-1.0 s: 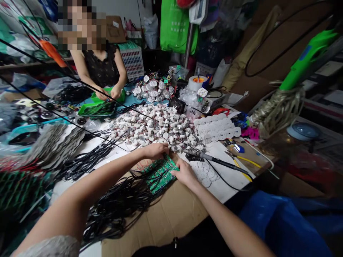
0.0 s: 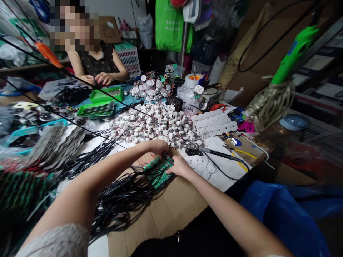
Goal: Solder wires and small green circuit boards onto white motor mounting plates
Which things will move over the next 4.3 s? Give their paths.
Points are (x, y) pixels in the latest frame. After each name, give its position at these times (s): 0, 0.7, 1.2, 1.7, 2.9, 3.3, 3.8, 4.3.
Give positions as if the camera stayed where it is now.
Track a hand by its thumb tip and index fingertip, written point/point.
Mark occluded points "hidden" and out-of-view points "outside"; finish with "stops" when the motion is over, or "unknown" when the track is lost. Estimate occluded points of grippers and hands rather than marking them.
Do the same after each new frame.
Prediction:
left hand: (160, 157)/(164, 154) (159, 159)/(163, 156) (154, 162)/(162, 157) (154, 163)/(163, 158) (148, 166)/(153, 165) stops
right hand: (166, 173)/(170, 163) (166, 173)/(169, 160) (165, 176)/(168, 161) (168, 175)/(167, 163) (170, 184)/(171, 188) (160, 180)/(165, 179) (158, 183)/(163, 178) (158, 182)/(162, 178)

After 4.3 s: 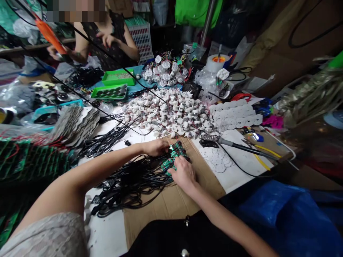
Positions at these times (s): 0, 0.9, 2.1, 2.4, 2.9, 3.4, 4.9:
green circuit board panel with wires: (173, 159) (175, 158) (176, 159) (174, 161) (172, 160) (176, 156) (176, 170)
left hand: (161, 152)/(164, 154) (148, 126)/(150, 128) (163, 157)/(161, 155) (163, 158)/(163, 155) (163, 158)/(163, 155) (162, 156)/(163, 156) (174, 151)/(171, 148)
right hand: (170, 169)/(174, 166) (245, 194)/(253, 217) (170, 180)/(169, 177) (177, 177)/(172, 174) (171, 184)/(168, 173) (169, 182)/(164, 169) (188, 165)/(187, 158)

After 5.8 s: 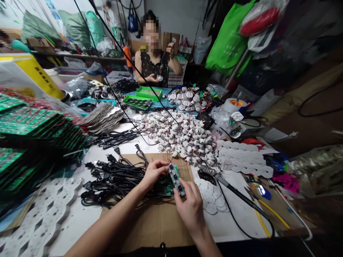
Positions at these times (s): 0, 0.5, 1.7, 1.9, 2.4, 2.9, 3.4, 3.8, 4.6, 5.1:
green circuit board panel with wires: (165, 186) (165, 186) (168, 182) (170, 181) (172, 181) (171, 181) (171, 180) (172, 182) (171, 181) (170, 180)
left hand: (171, 167)/(169, 165) (168, 163)/(168, 161) (159, 178)/(166, 178) (159, 170)/(164, 171) (170, 168)/(173, 165) (168, 170)/(169, 167) (172, 167)/(175, 163) (179, 169)/(179, 166) (179, 168)/(179, 168) (169, 158)/(167, 158)
right hand: (179, 187)/(179, 179) (179, 184)/(179, 178) (181, 186)/(181, 181) (185, 187)/(184, 181) (187, 186)/(184, 180) (176, 195)/(169, 188) (178, 194)/(174, 185) (181, 192)/(177, 185) (174, 185)/(175, 177) (171, 192)/(172, 178)

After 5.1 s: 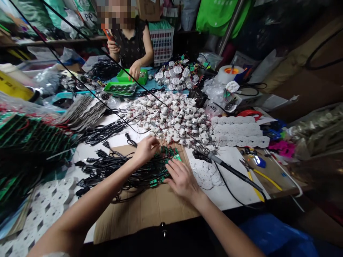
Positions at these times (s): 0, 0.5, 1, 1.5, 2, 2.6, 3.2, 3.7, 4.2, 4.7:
black soldering iron: (230, 170) (230, 170) (230, 170) (230, 170) (230, 170) (230, 170) (230, 170) (234, 172) (190, 198) (185, 199)
green circuit board panel with wires: (163, 166) (164, 172) (165, 173) (163, 173) (163, 173) (162, 174) (166, 173) stops
left hand: (160, 145)/(159, 146) (159, 158)/(158, 160) (159, 168)/(158, 170) stops
right hand: (166, 178)/(166, 165) (170, 181)/(170, 173) (173, 170)/(171, 163) (170, 170)/(161, 161) (168, 168)/(161, 161) (163, 165)/(162, 166) (192, 171)/(191, 171) (223, 160)/(217, 155) (177, 184)/(173, 178) (170, 182)/(167, 175)

